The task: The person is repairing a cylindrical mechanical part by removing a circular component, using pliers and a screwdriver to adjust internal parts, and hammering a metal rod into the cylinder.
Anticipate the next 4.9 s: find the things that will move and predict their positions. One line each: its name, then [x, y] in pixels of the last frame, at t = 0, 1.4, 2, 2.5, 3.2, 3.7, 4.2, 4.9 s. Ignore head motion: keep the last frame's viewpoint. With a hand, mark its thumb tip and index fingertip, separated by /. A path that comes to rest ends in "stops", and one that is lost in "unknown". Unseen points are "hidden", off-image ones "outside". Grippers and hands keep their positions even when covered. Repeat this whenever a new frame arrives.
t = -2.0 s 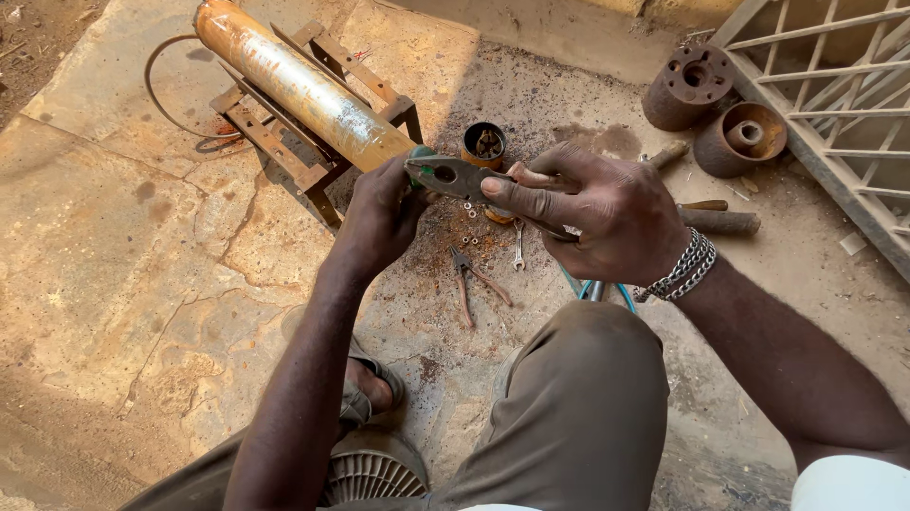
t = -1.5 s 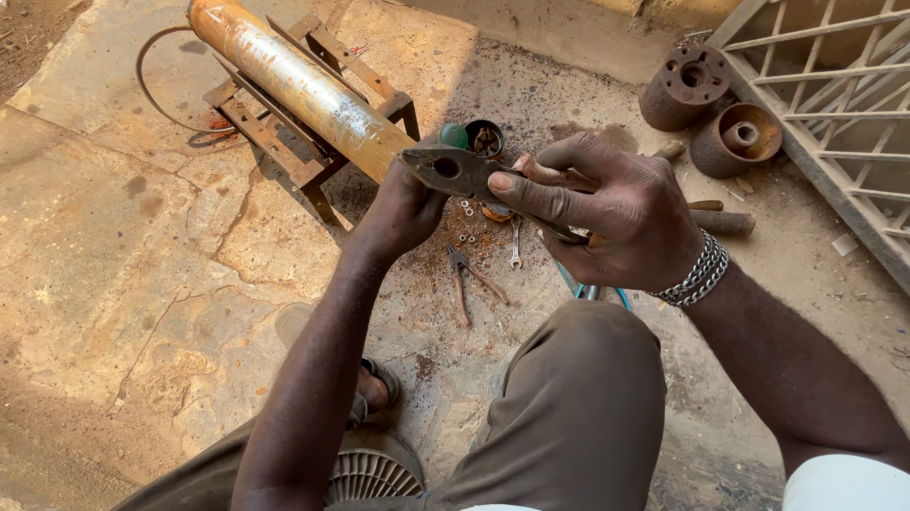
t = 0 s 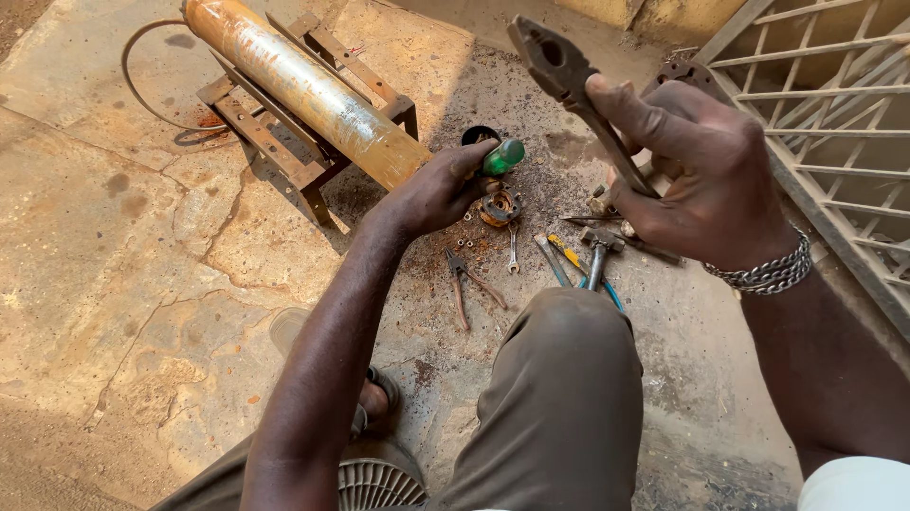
green-handled screwdriver: [499, 159] [474, 232] [500, 248] [494, 253] [495, 242] [583, 220] [506, 186] [528, 153]
combination pliers with one pink handle: [586, 99] [525, 231] [525, 231] [525, 231] [525, 231] [525, 231] [525, 231] [515, 243]
long-nose pliers with brown handles: [464, 278] [464, 278] [464, 278] [464, 278] [464, 278] [464, 278] [457, 276] [447, 240]
left hand: [501, 184]/[501, 167] [489, 229]/[486, 227] [405, 206]/[417, 207] [400, 214]/[422, 207] [480, 237]/[471, 232] [580, 241]/[579, 202] [605, 185]/[589, 185] [527, 180]/[525, 129]
right hand: [601, 163]/[578, 79] [502, 248]/[501, 237] [498, 265]/[504, 260] [491, 273]/[500, 267] [501, 261]/[495, 263] [460, 278]/[465, 255] [455, 293]/[468, 266] [504, 296]/[516, 269]

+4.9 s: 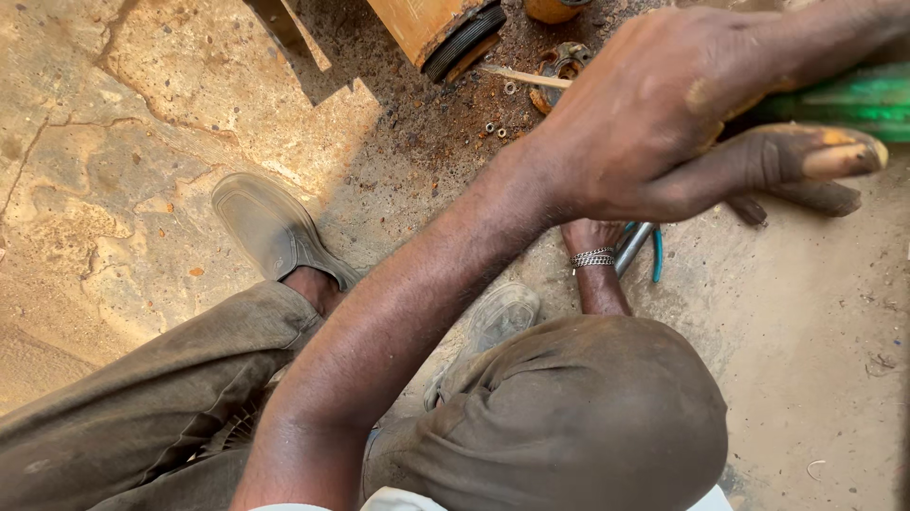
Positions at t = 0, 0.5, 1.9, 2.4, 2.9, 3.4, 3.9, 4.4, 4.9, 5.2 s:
green-handled screwdriver: [818, 104] outside [668, 36] outside [753, 5] [755, 24] [726, 49] [646, 71] [580, 89] [502, 9]
combination pliers with one pink handle: [624, 148] [610, 169] outside outside outside [899, 17] outside [806, 84] [732, 126] [831, 153]
long-nose pliers with brown handles: [560, 180] [594, 191] stops
left hand: [776, 166]/[852, 33] [708, 82]/outside [651, 117]/[698, 24] [726, 64]/outside [756, 74]/outside [741, 96]/[826, 5] [687, 112]/[773, 7] [680, 127]/[749, 28] [614, 119]/[627, 85] [580, 90]/[567, 28]
right hand: [573, 198]/[601, 168] [612, 161]/[600, 123] outside outside [908, 109]/outside outside outside [897, 197]/outside [808, 187]/[792, 114] [816, 208]/outside

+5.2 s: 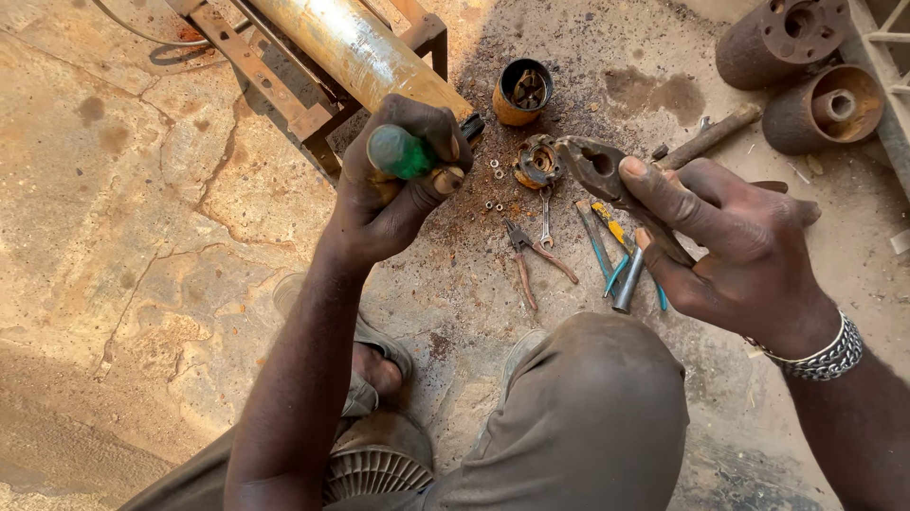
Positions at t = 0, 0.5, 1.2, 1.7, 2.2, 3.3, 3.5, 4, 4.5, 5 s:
green-handled screwdriver: [402, 155] [445, 229] [437, 218] [448, 171] [371, 148] [506, 125] [462, 174] [485, 169] [495, 164] [457, 140]
combination pliers with one pink handle: [626, 192] [638, 220] [438, 346] [460, 243] [540, 149] [550, 182] [513, 233] [557, 340] [552, 205] [617, 332]
left hand: [456, 186]/[442, 157] [495, 234]/[494, 225] [472, 231]/[478, 194] [493, 185]/[495, 193] [433, 145]/[432, 131] [554, 155]/[563, 119] [521, 205]/[521, 148] [525, 217]/[535, 153] [532, 165]/[543, 142] [546, 164]/[564, 139]
right hand: [641, 226]/[626, 156] [660, 240]/[638, 193] [515, 309]/[400, 368] [527, 229]/[412, 239] [602, 146]/[521, 125] [605, 198]/[535, 187] [580, 239]/[508, 247] [550, 268]/[468, 326] [616, 181]/[483, 157] [590, 233]/[581, 347]

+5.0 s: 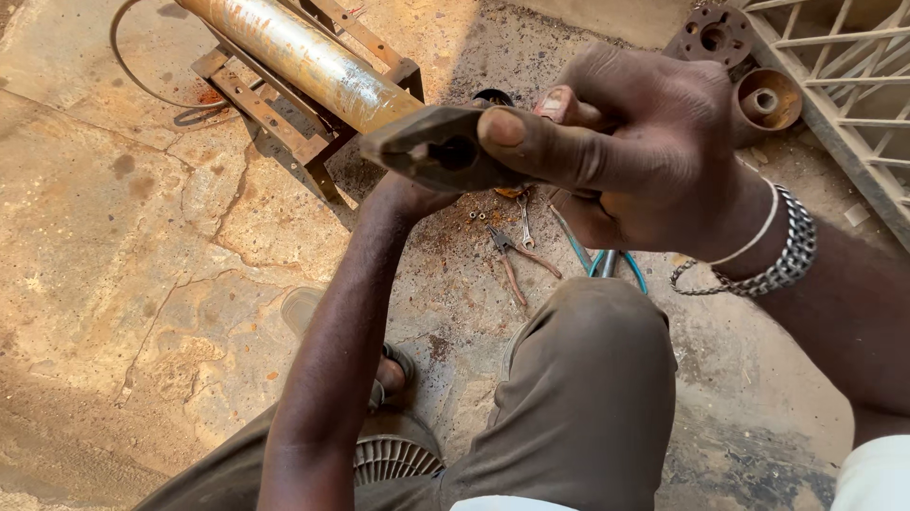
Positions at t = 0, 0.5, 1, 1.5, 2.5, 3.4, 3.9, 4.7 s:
green-handled screwdriver: [425, 140] [391, 123] [416, 210] [405, 200] [400, 219] [381, 155] [380, 178] [441, 134]
combination pliers with one pink handle: [491, 149] [554, 161] [525, 195] [510, 196] stops
long-nose pliers with brown handles: [510, 254] [510, 254] [510, 254] [510, 254] [510, 254] [510, 254] [473, 249] [550, 157]
left hand: [500, 152]/[513, 132] [429, 117]/[425, 89] [430, 201]/[428, 194] [418, 186]/[424, 192] [419, 202]/[421, 197] [414, 147]/[411, 129] [443, 175]/[444, 144] [463, 144]/[480, 140]
right hand: [500, 141]/[451, 127] [564, 210]/[561, 145] [536, 245]/[534, 205] [439, 179]/[455, 149] [436, 177]/[450, 136] [504, 257]/[508, 220] [462, 294]/[482, 259] [537, 202]/[559, 119]

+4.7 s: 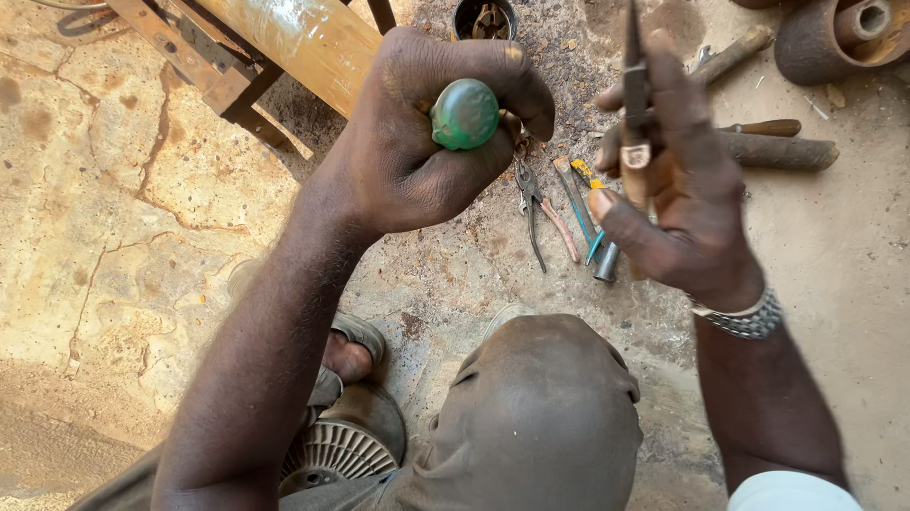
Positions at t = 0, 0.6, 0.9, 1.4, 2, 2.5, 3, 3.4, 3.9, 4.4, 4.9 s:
green-handled screwdriver: [464, 116] [494, 108] [478, 124] outside [548, 13] [571, 30] [591, 44] [595, 38] [513, 65] [325, 155] [385, 193]
long-nose pliers with brown handles: [636, 128] [465, 55] [483, 38] [710, 25] [617, 28] [617, 46] outside [633, 10] outside [542, 157] [542, 157]
left hand: [500, 134]/[531, 130] [521, 119]/[540, 92] [493, 117]/[514, 104] [573, 4]/outside [611, 75]/[628, 22] [629, 79]/[637, 49] [615, 57]/[636, 42] [604, 51]/[634, 34] [515, 98]/[547, 94] [369, 138]/[366, 122] [412, 176]/[413, 172]
right hand: [603, 194]/[668, 73] [512, 103]/[354, 21] [623, 80]/[529, 30] [738, 112]/outside [701, 92]/[649, 33] [687, 94]/[645, 25] [701, 63]/outside [752, 42]/outside [708, 52]/outside [459, 153]/[477, 107] [390, 118]/[422, 73]

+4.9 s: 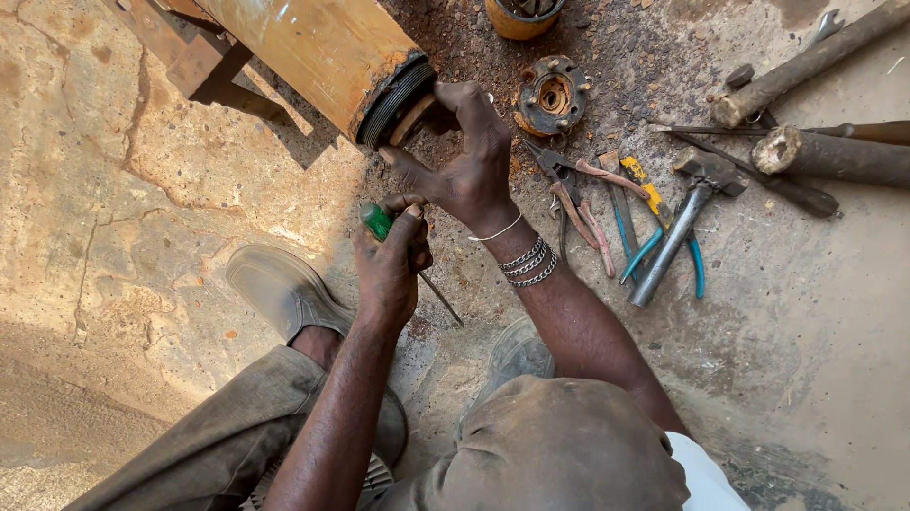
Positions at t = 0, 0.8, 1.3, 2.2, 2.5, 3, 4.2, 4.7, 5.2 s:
green-handled screwdriver: [382, 227] [252, 384] outside [256, 458] [372, 449] [369, 434] [395, 407] [435, 387] [427, 389]
long-nose pliers with brown handles: [566, 173] [573, 177] [583, 200] outside outside outside outside outside outside
left hand: [415, 210]/[418, 201] [331, 345]/[330, 315] [423, 448]/[423, 476] [360, 412]/[406, 459] [426, 423]/[465, 447] [435, 434]/[444, 405] [452, 419]/[463, 399] [469, 381]/[475, 365] [481, 404]/[482, 379]
right hand: [388, 149]/[430, 94] [563, 230]/[597, 154] [580, 255]/[596, 171] outside outside outside outside outside outside

